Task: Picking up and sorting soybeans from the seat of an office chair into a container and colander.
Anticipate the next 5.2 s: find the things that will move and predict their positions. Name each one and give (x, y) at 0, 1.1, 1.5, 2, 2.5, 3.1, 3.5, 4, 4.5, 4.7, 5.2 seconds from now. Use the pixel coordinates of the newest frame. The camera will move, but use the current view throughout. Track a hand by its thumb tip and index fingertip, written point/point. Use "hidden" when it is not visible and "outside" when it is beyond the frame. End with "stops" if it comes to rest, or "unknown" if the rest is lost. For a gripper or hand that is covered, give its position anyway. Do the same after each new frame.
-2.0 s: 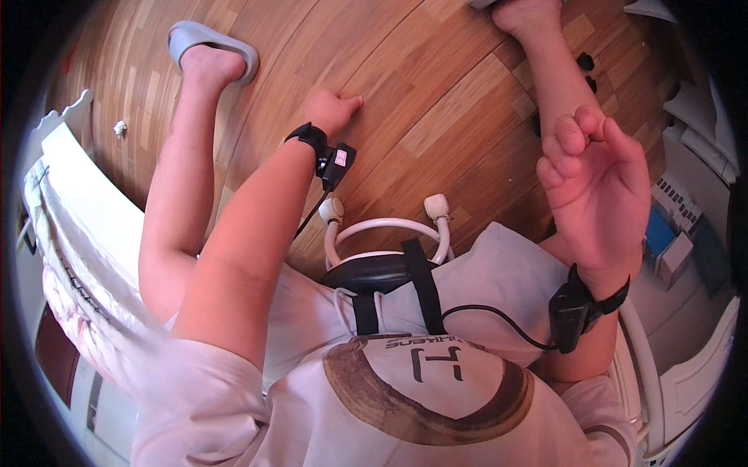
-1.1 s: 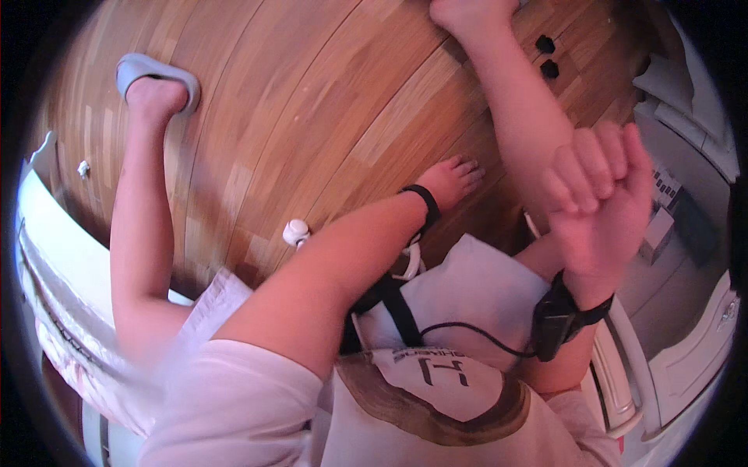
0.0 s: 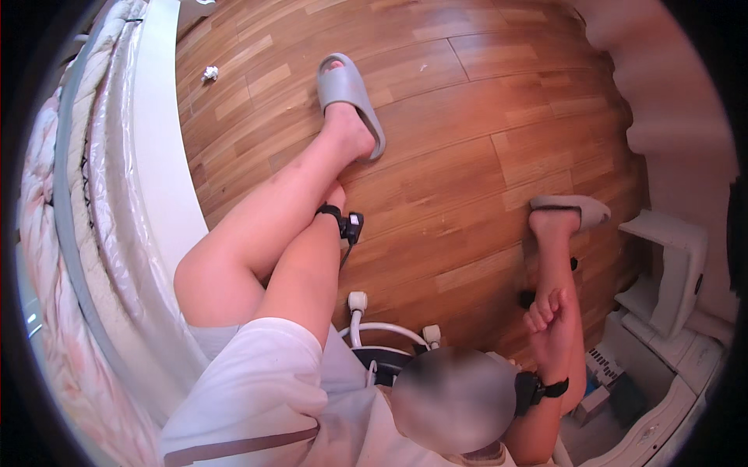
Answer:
left hand: (350, 49)/(371, 68) outside (340, 137)/(329, 109) (302, 136)/(279, 119) (307, 97)/(281, 89) (319, 71)/(291, 66) (311, 65)/(284, 59) outside (257, 71)/(257, 78) (246, 69)/(244, 81) (148, 132)/(147, 134)
right hand: (564, 287)/(555, 308) (607, 248)/(597, 265) (651, 241)/(645, 258) (640, 177)/(639, 194) (622, 152)/(622, 166) (599, 128)/(603, 144) (588, 116)/(593, 126) (590, 120)/(594, 131) (617, 116)/(619, 133) (680, 86)/(682, 95) unknown

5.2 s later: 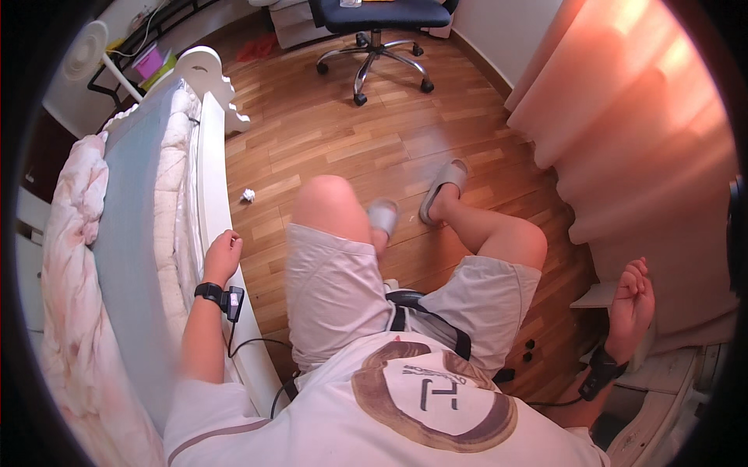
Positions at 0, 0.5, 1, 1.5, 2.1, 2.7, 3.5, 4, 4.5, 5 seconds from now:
left hand: (238, 239)/(233, 238) (225, 266)/(224, 264) (225, 298)/(227, 296) (230, 301)/(233, 300) (233, 243)/(234, 241) (225, 202)/(224, 200) (224, 212)/(225, 209) (259, 200)/(261, 196) (262, 223)/(262, 223) (264, 68)/(268, 68)
right hand: (641, 273)/(645, 257) (584, 233)/(586, 224) (571, 144)/(574, 136) (487, 54)/(487, 47) (447, 45)/(444, 40) (442, 37)/(439, 33) (430, 41)/(426, 39) (465, 55)/(462, 51) (475, 58)/(473, 55) (454, 35)/(450, 32)

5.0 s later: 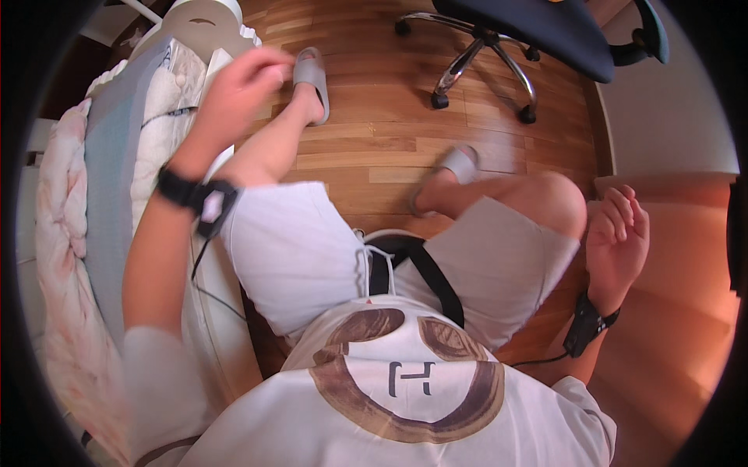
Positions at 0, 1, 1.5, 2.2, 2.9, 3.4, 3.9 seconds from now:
black office chair: (532, 26) outside outside (522, 4) (523, 24) (515, 42) (528, 11)
left hand: (279, 69)/(288, 65) (367, 144)/(363, 122) (331, 27)/(324, 12) (459, 46)/(477, 8) (438, 57)/(463, 16) (423, 55)/(454, 12) (431, 75)/(458, 11)
right hand: (635, 203)/(636, 199) (559, 43)/(552, 70) (546, 41)/(539, 51) (535, 51)/(526, 65) (532, 64)/(523, 82) (526, 65)/(506, 82) (537, 59)/(521, 80)

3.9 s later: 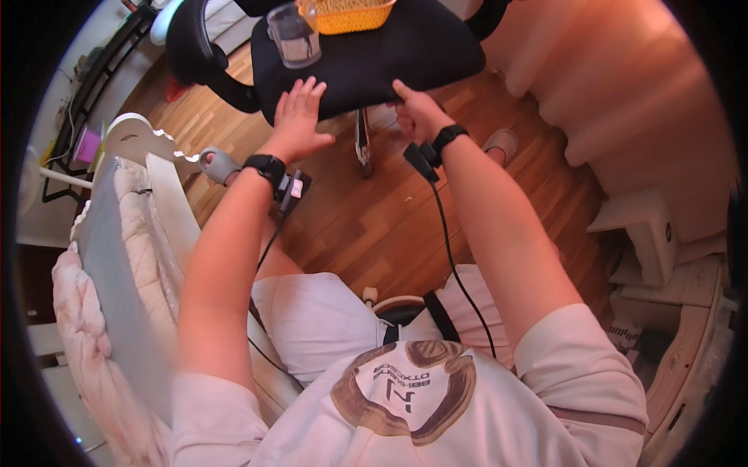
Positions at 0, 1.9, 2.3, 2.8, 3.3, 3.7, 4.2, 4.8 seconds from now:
black office chair: (365, 53) (363, 81) (360, 65) (362, 68) (368, 67) (359, 69) stops
orange colander with soybeans: (348, 12) (348, 12) (348, 12) (348, 12) (348, 12) (354, 38) (355, 45) (362, 41)
clear plastic container: (294, 35) (294, 35) (294, 35) (301, 42) (288, 39) (261, 1) (275, 6) (286, 7)
left hand: (326, 135)/(321, 81) (326, 155)/(329, 117) (307, 91)/(276, 76) (328, 76)/(268, 60) (316, 79)/(276, 70) (274, 18)/(245, 33) (270, 21)/(251, 32) (285, 28)/(257, 27)
right hand: (393, 81)/(388, 103) outside (419, 5)/(411, 14) (402, 14)/(398, 24) (418, 20)/(408, 29) (397, 14)/(398, 19) (408, 25)/(399, 9) (405, 13)/(397, 1)

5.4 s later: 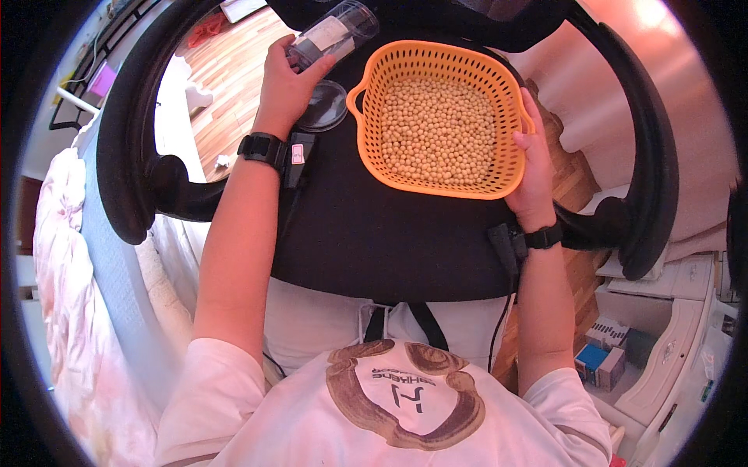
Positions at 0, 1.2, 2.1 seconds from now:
clear plastic container: (333, 37) (365, 44) (365, 44)
clear round lid: (321, 106) (304, 87) (310, 116)
left hand: (330, 61)/(290, 40) (294, 95)/(290, 94) (281, 94)/(285, 89)

